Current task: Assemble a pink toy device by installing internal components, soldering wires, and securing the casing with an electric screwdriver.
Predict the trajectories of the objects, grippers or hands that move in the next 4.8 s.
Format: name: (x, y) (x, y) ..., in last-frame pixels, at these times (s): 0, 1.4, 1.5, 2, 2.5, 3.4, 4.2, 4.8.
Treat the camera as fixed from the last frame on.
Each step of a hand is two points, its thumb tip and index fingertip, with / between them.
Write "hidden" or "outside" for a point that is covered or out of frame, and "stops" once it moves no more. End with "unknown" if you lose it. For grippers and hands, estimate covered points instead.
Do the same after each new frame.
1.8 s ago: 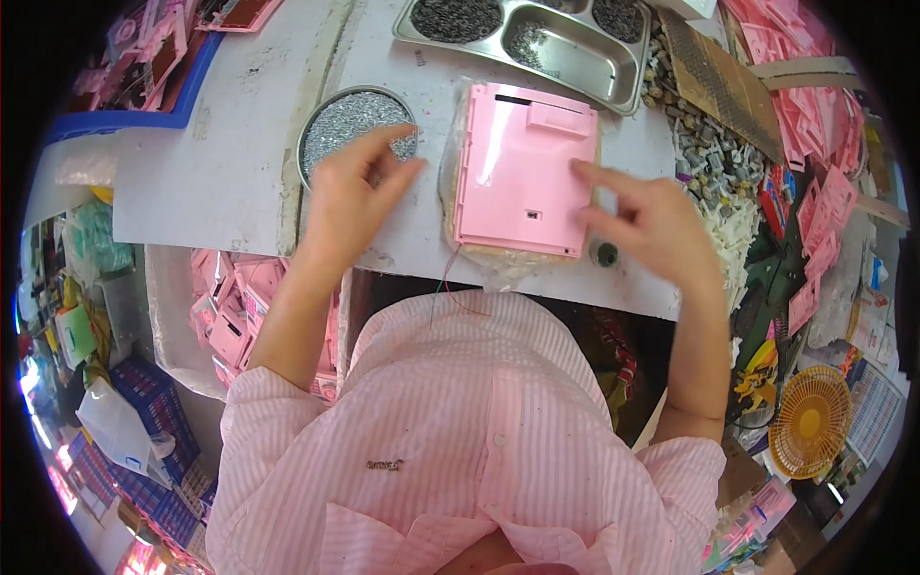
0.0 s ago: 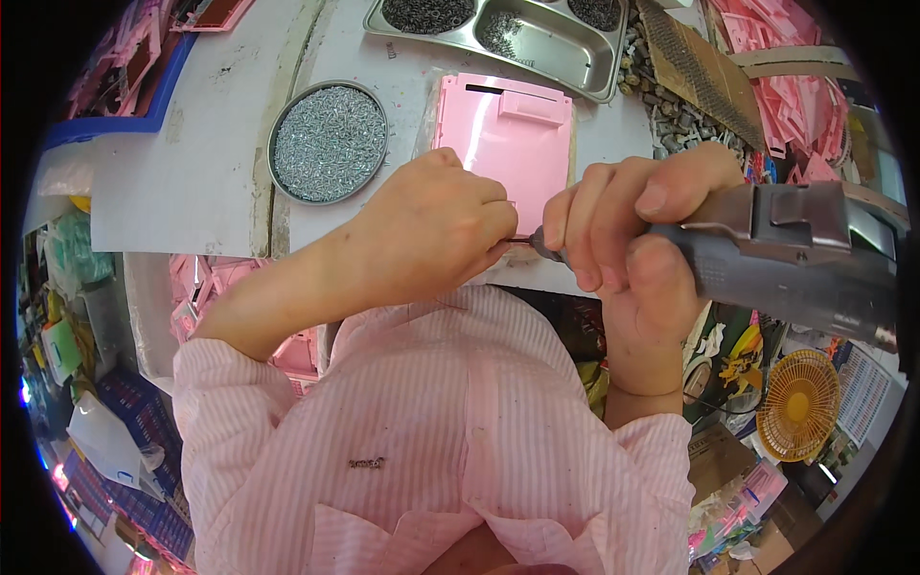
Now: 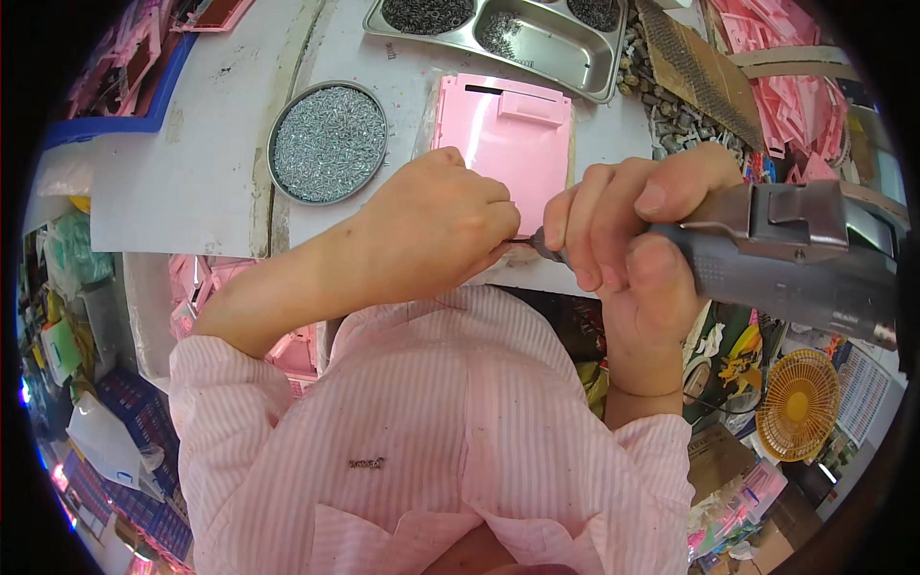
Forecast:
gray electric screwdriver: (747, 259) (756, 286) (752, 300) (697, 303) (748, 297) (759, 240) (761, 121) (722, 69)
left hand: (498, 246)/(489, 237) (531, 266)/(520, 252) (541, 249)/(525, 235) (526, 233)/(513, 227) (542, 240)/(544, 229) (460, 191)/(455, 191) (333, 152)/(327, 143) (432, 167)/(423, 155)
right hand: (658, 254)/(655, 180) (680, 273)/(685, 217) (679, 280)/(687, 231) (598, 267)/(626, 237) (700, 307)/(708, 241) (752, 249)/(729, 174) (696, 73)/(705, 61) (646, 30)/(650, 25)

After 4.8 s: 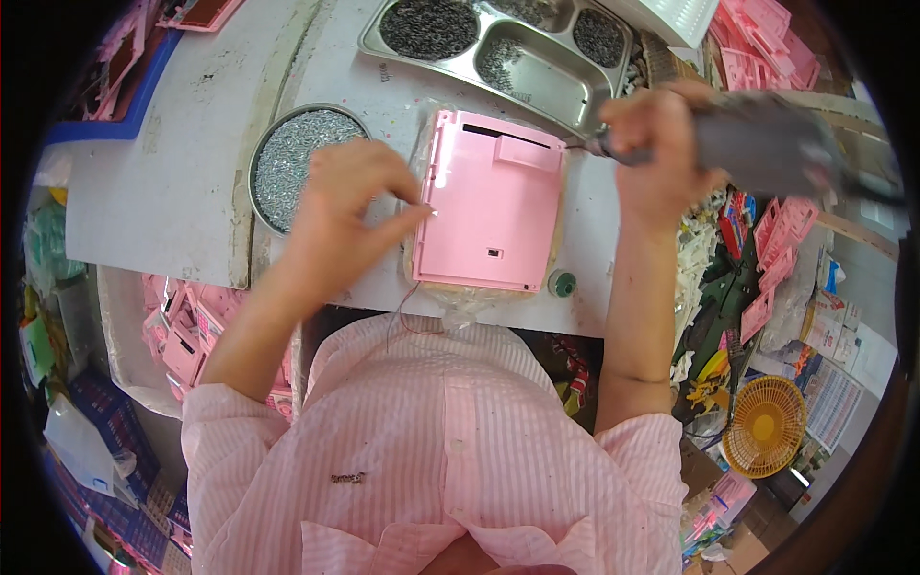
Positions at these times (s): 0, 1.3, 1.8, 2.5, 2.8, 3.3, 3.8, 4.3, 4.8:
closed pink toy casing: (490, 201) (490, 201) (490, 201) (490, 201) (490, 201) (490, 201) (500, 198) (162, 364) hidden
gray electric screwdriver: (733, 144) (649, 42) (620, 169) (553, 104) (621, 199) (595, 313) (584, 320) (772, 389) (782, 202)
open pink toy housing with circuit board and wires: (198, 13) (198, 13) (198, 13) (198, 13) (198, 13) (198, 13) (198, 13) (198, 13) outside
left hand: (422, 209)/(414, 197) (352, 166)/(343, 165) (421, 207)/(419, 197) (342, 162)/(332, 167) (412, 219)/(408, 215) (373, 212)/(387, 179) (538, 166)/(556, 132) (156, 234)/(144, 217) (250, 10)/(242, 5)
right hand: (664, 93)/(668, 87) (535, 13)/outside (496, 169)/(530, 104) (411, 119)/(426, 108) (509, 200)/(535, 110) (473, 316)/(501, 251) (426, 322)/(460, 287) (793, 441)/(794, 360) (713, 256)/(782, 200)

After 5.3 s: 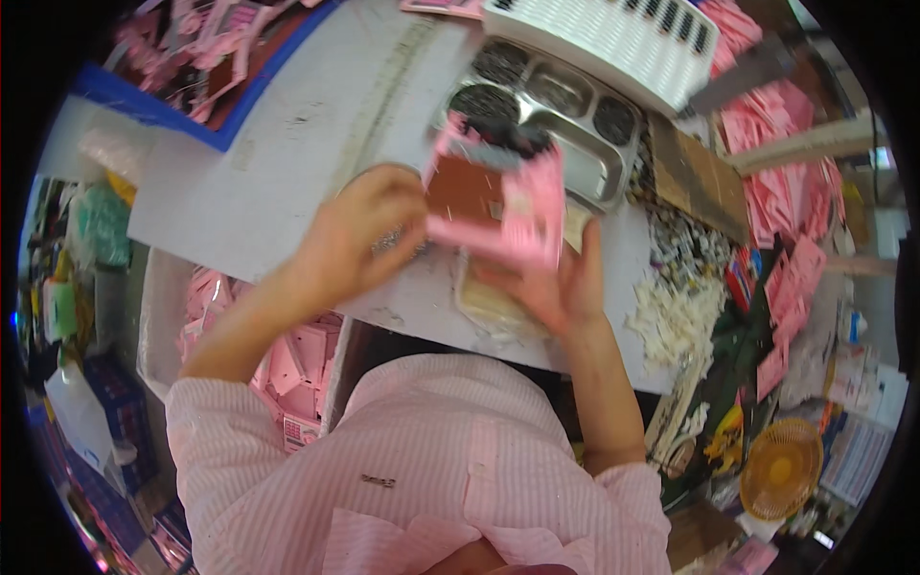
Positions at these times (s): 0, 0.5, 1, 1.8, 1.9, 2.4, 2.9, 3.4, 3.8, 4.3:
open pink toy housing with circuit board and wires: (496, 194) (525, 248) stops
left hand: (417, 234)/(421, 211) (459, 308)/(468, 298) (532, 307)/(533, 299) (525, 318)/(526, 313) (524, 319)/(526, 314) (515, 334)/(552, 323) (513, 337)/(548, 323) (544, 296)/(550, 280) (541, 289)/(542, 284) (506, 357)/(530, 352)
right hand: (587, 213)/(519, 203) (566, 247)/(581, 246) (596, 271)/(604, 273) (556, 333)/(555, 318) (556, 335)/(554, 321) (562, 339)/(558, 310) (557, 347)/(557, 326) (578, 272)/(583, 279) (587, 312)/(590, 310) (532, 389)/(542, 357)

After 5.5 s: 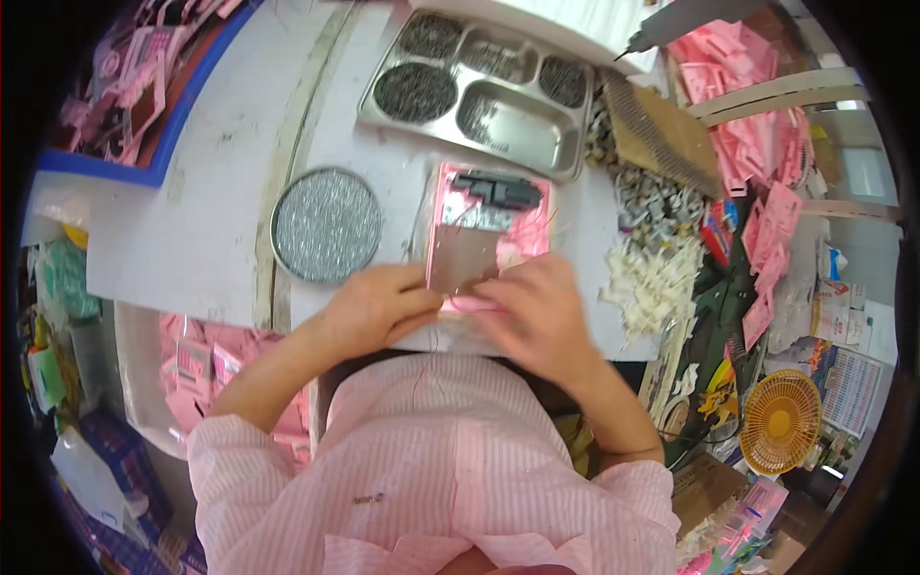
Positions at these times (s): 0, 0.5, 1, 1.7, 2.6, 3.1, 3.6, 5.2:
white plastic latch: hidden hidden hidden hidden (608, 262) (654, 250) (537, 323) (526, 260)
small metal spring: hidden hidden hidden hidden hidden (500, 139) (504, 307) (504, 258)
left hand: (440, 302)/(440, 286) (429, 325)/(434, 309) (430, 319)/(432, 304) (427, 315)/(432, 303) (502, 140)/(497, 130) (499, 154)/(501, 149) (488, 295)/(488, 294) (486, 299)/(492, 289)
right hand: (486, 317)/(488, 293) outside (689, 8)/(699, 2) (518, 300)/(522, 290) (619, 267)/(615, 249) (641, 255)/(648, 230) (526, 333)/(540, 305) (539, 271)/(543, 251)

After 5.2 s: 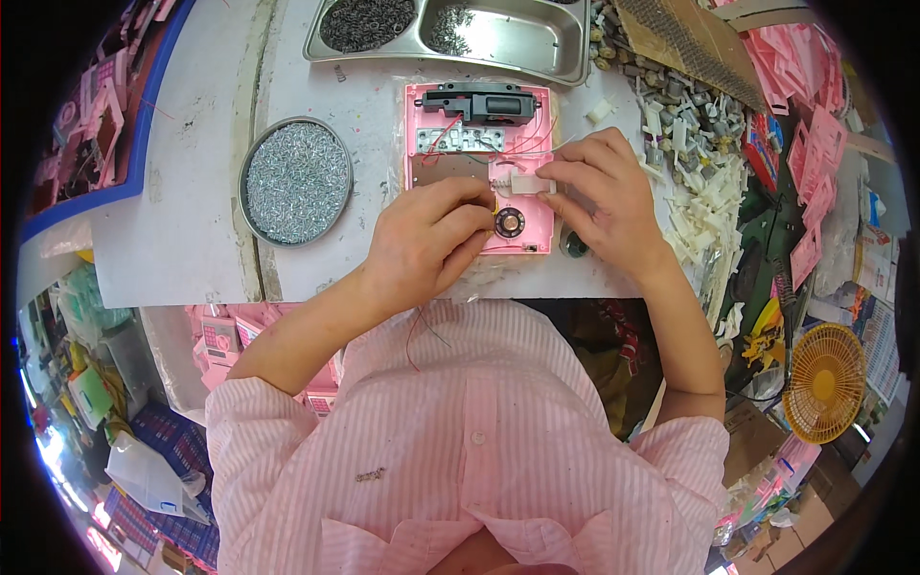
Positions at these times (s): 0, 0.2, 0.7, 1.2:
small motor with white plastic fitting: hidden hidden (670, 136) (649, 133)
left hand: (485, 235)/(488, 222) (484, 233)/(487, 220) (486, 225)/(496, 209) (524, 189)/(524, 167)
right hand: (547, 196)/(548, 171) (544, 199)/(546, 172) (649, 132)/(656, 120) (644, 147)/(653, 123)

